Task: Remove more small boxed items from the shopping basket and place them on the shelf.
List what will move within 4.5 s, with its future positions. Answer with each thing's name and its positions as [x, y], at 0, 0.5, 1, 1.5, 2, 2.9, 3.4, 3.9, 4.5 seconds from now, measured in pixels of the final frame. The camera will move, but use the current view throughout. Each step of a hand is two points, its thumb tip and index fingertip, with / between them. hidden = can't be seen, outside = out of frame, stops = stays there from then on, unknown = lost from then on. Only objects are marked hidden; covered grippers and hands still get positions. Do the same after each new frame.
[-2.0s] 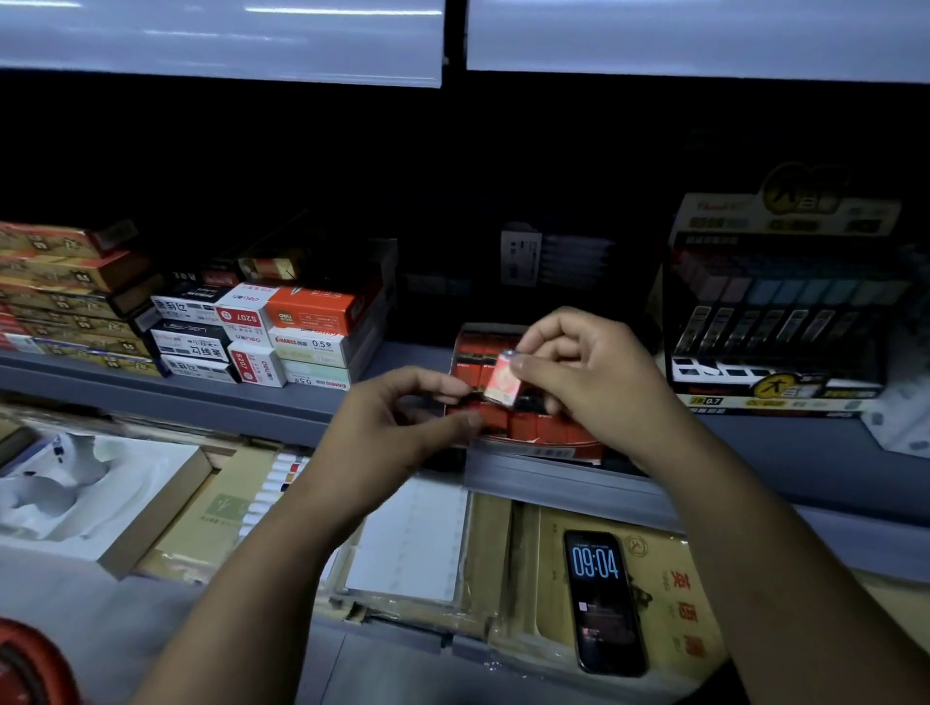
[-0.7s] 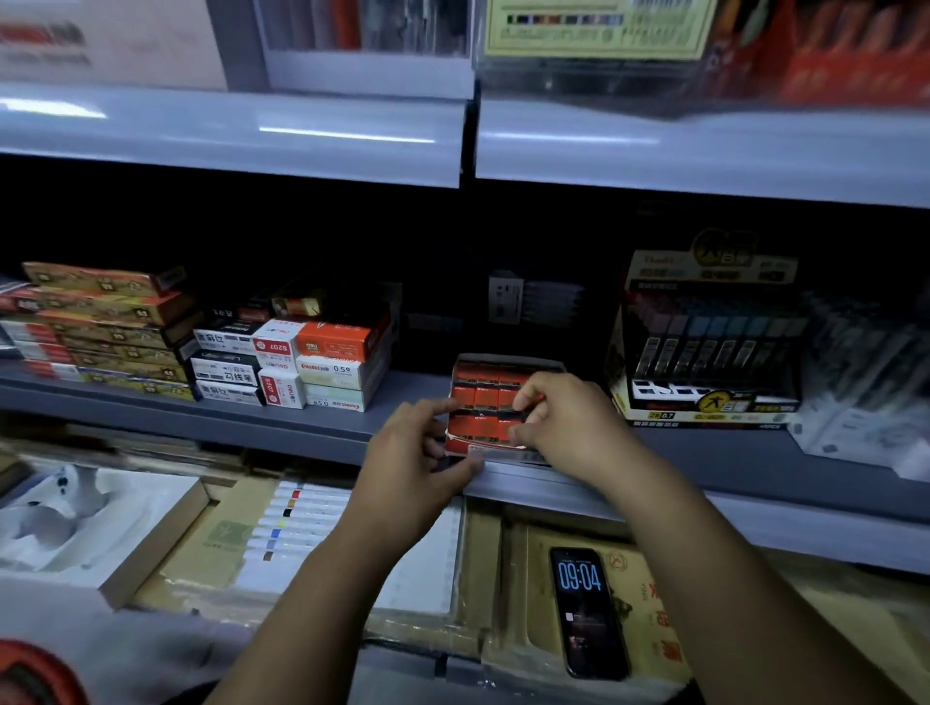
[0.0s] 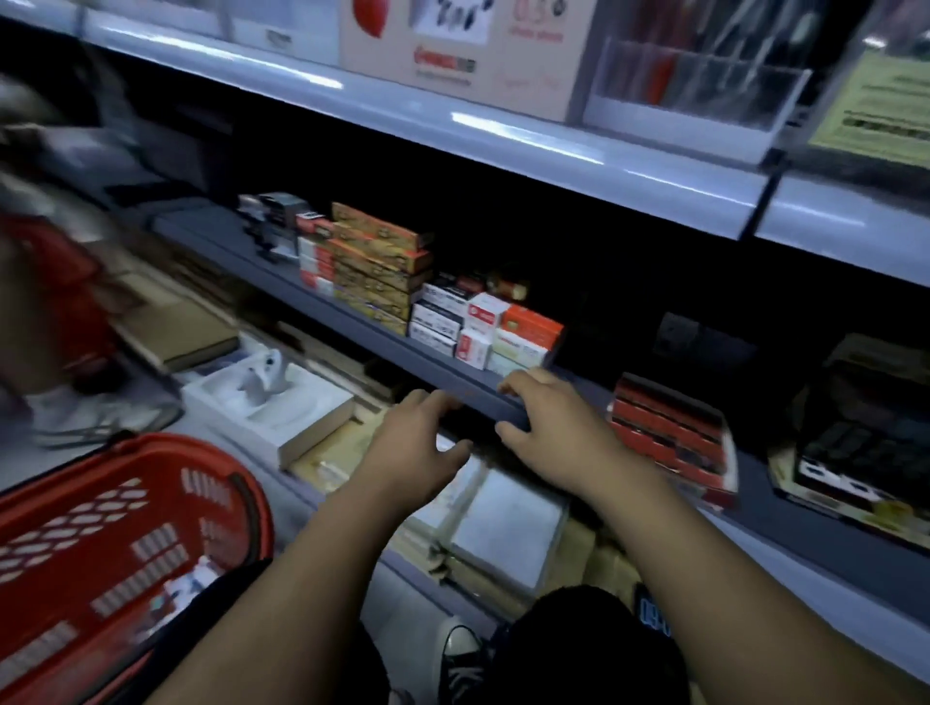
left hand: [470, 443]/[458, 403] [92, 583]/[52, 526] outside outside outside outside outside outside outside
right hand: [496, 420]/[497, 386] [189, 487]/[181, 430] outside [53, 664]/[49, 623] outside/[58, 698] outside outside outside outside

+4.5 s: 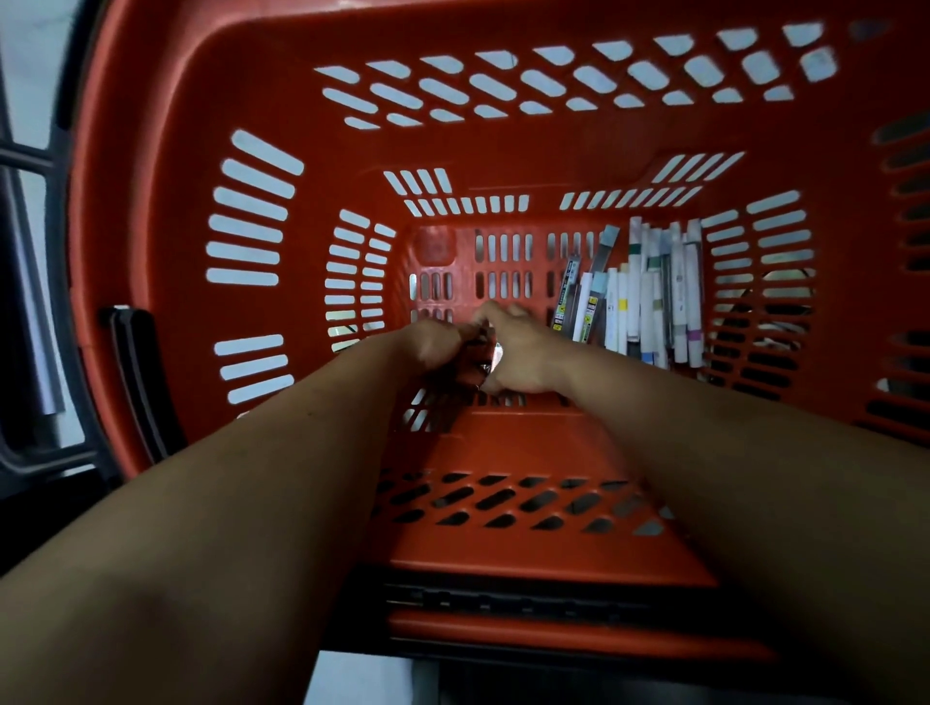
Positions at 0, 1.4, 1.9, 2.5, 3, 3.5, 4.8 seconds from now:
bunch of small red boxed erasers: [478, 355] [469, 364] [476, 339] [435, 305] [423, 297] [428, 289] [427, 277]
left hand: [478, 325]/[480, 350] [470, 328]/[483, 356] [460, 313]/[486, 333] [425, 268]/[462, 282] [428, 240]/[461, 256] [432, 234]/[475, 250] [426, 223]/[454, 247]
right hand: [484, 387]/[471, 324] [474, 413]/[467, 391] [479, 361]/[480, 345] [442, 299]/[453, 259] [427, 320]/[416, 267] [460, 273]/[433, 243] [475, 259]/[488, 246]

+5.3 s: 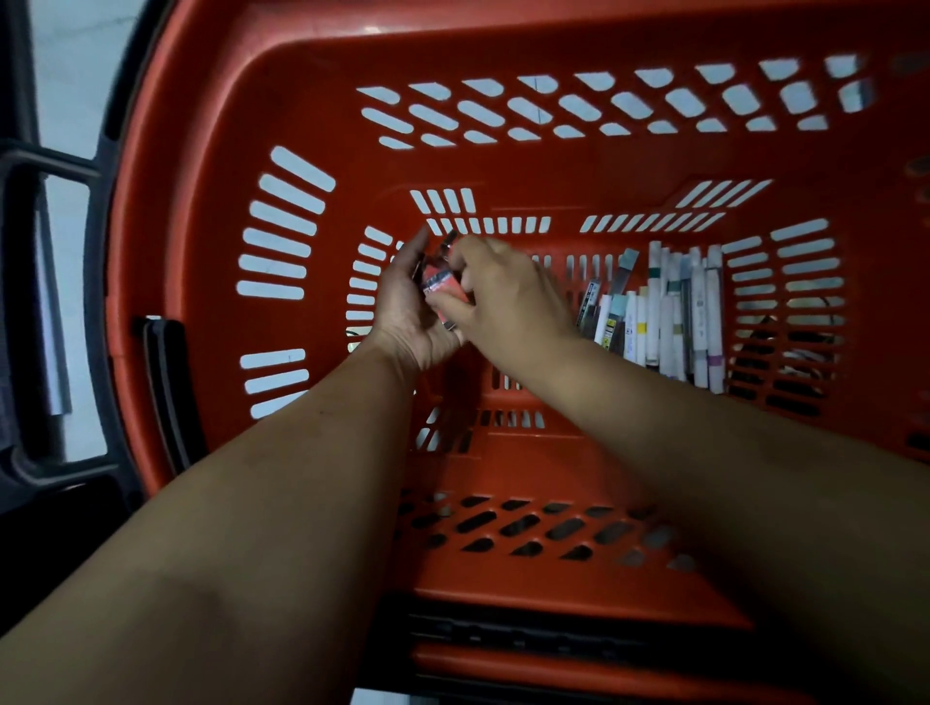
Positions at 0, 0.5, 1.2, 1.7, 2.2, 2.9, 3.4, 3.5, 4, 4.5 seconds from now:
bunch of small red boxed erasers: [440, 288] [443, 300] [443, 314] [447, 305] [459, 248] hidden hidden hidden hidden hidden
left hand: [442, 230]/[487, 256] [448, 245]/[481, 271] [441, 250]/[476, 296] [481, 253]/[490, 277] [512, 202]/[499, 202] unknown
right hand: [432, 292]/[451, 263] [547, 293]/[537, 276] [510, 305]/[512, 272] [469, 285]/[463, 273] [568, 227]/[572, 148] unknown

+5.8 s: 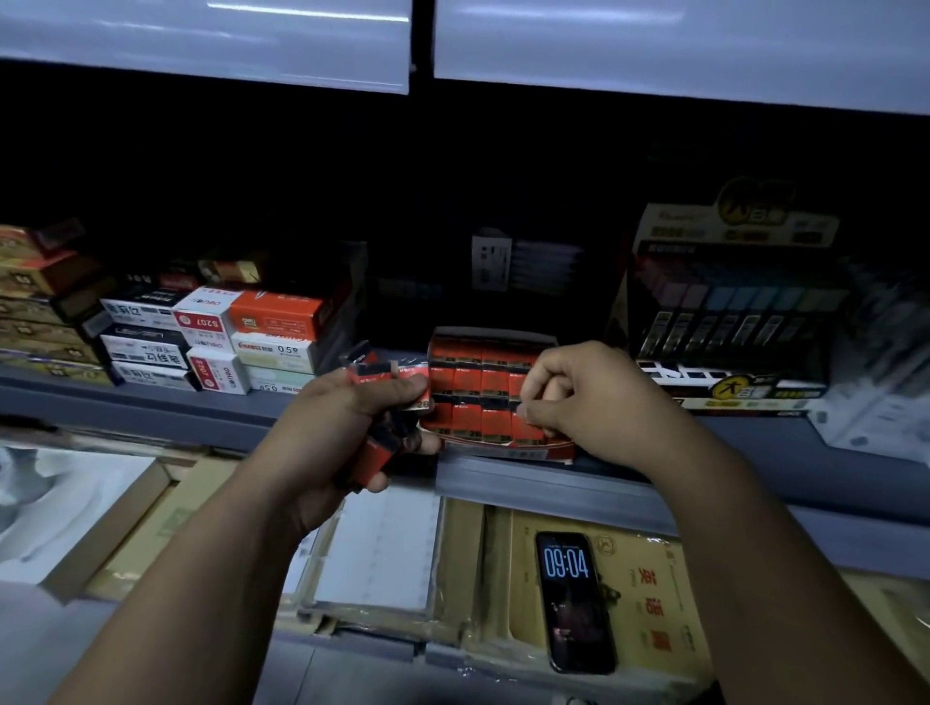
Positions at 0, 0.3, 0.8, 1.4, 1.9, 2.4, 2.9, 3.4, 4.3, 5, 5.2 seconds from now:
bunch of small red boxed erasers: [385, 422] [394, 422] [377, 437] [374, 458] [394, 462] [375, 443] [387, 451] [379, 445] [359, 436] [379, 436] [382, 437]
small red boxed eraser: [414, 385] [429, 381] [513, 382] [562, 425] [562, 426] [562, 428] [562, 428] hidden hidden hidden hidden
small red boxed eraser: hidden [381, 364] [358, 369] [341, 386] [396, 377] [366, 365] [389, 370] [389, 363] [447, 354] hidden hidden
left hand: [426, 381]/[431, 386] [440, 383]/[448, 384] [408, 390]/[423, 390] [395, 398]/[403, 407] [412, 391]/[426, 401] [386, 376]/[396, 382] [408, 387]/[423, 400] [400, 381]/[421, 388] [363, 391]/[389, 387] [413, 377]/[419, 381] [420, 381]/[419, 381]
right hand: [518, 407]/[525, 408] [442, 356]/[440, 361] [527, 361]/[532, 361] [565, 397]/[560, 400] [559, 405]/[550, 401] [540, 382]/[564, 413] [567, 397]/[540, 380] [539, 380]/[519, 377] [456, 329]/[459, 359] [412, 345]/[405, 359] [413, 356]/[414, 363]

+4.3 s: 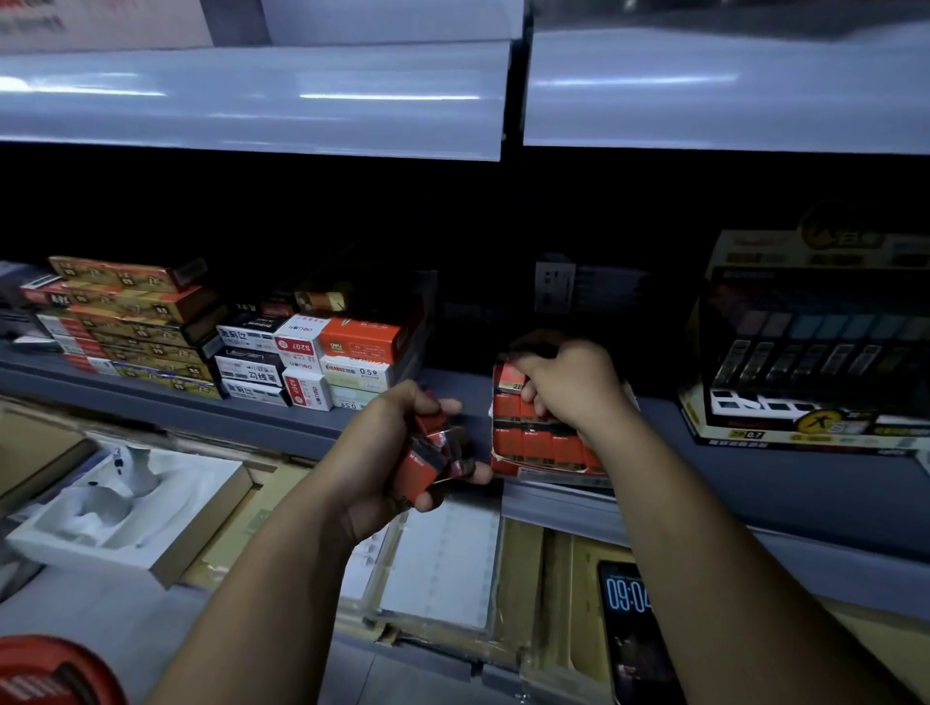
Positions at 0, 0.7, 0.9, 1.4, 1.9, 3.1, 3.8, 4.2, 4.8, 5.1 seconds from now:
bunch of small red boxed erasers: [430, 455] [450, 457] [453, 457] [436, 448] [444, 443] [444, 440] [446, 445] [447, 442] [436, 437] [433, 437]
small red boxed eraser: hidden [465, 394] [474, 394] [543, 373] [535, 399] hidden hidden hidden hidden hidden
small red boxed eraser: hidden hidden hidden hidden hidden hidden [463, 415] [515, 347] [585, 385] [588, 394]
left hand: [435, 412]/[458, 409] [483, 402]/[488, 405] [490, 406]/[487, 405] [443, 417]/[474, 391] [455, 361]/[473, 340] [450, 371]/[471, 381] [461, 358]/[487, 373] [455, 356]/[489, 379] [442, 356]/[477, 376] [442, 360]/[473, 377]
right hand: [521, 354]/[523, 383] [482, 371]/[475, 384] [483, 381]/[483, 388] [554, 363]/[548, 376] [548, 371]/[551, 384] [572, 366]/[575, 393] [462, 411]/[460, 414] [530, 349]/[526, 357] [589, 357]/[605, 396] [594, 356]/[593, 363]

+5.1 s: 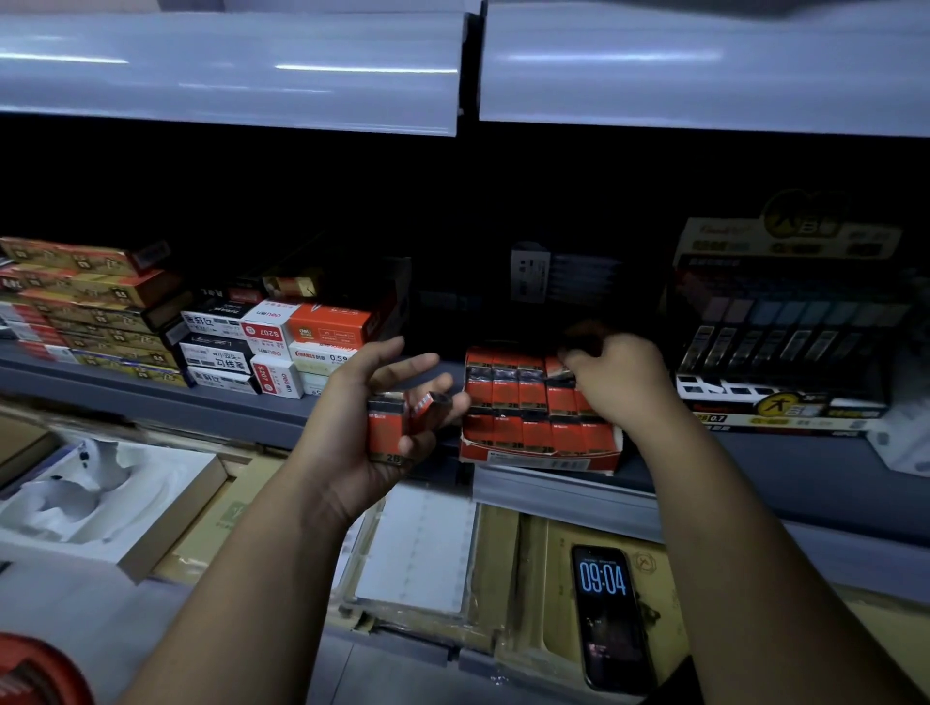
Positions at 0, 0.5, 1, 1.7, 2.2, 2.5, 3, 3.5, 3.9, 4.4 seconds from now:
bunch of small red boxed erasers: [403, 423] [416, 422] [406, 428] [389, 430] [432, 412] [431, 384] [428, 389] hidden hidden hidden
small red boxed eraser: hidden [439, 409] [447, 385] [570, 365] [588, 371] [582, 393] hidden hidden hidden hidden
small red boxed eraser: hidden hidden hidden hidden hidden hidden [440, 382] [469, 364] [478, 387] hidden
small red boxed eraser: hidden hidden hidden hidden hidden hidden hidden [409, 404] [392, 407] [461, 387]
left hand: [411, 345]/[444, 363] [425, 346]/[454, 361] [430, 350]/[468, 372] [397, 370]/[436, 390] [443, 410]/[463, 355] [439, 383]/[452, 343] [441, 388]/[446, 347] [432, 386]/[449, 354] [403, 392]/[429, 380] [459, 378]/[457, 379]
right hand: [565, 343]/[564, 350] [545, 344]/[550, 359] [462, 377]/[464, 379] [589, 340]/[606, 384] [610, 353]/[615, 385] [581, 353]/[589, 377] [572, 344]/[574, 349] [473, 347]/[472, 350] [489, 365]/[489, 376] [480, 372]/[477, 375]

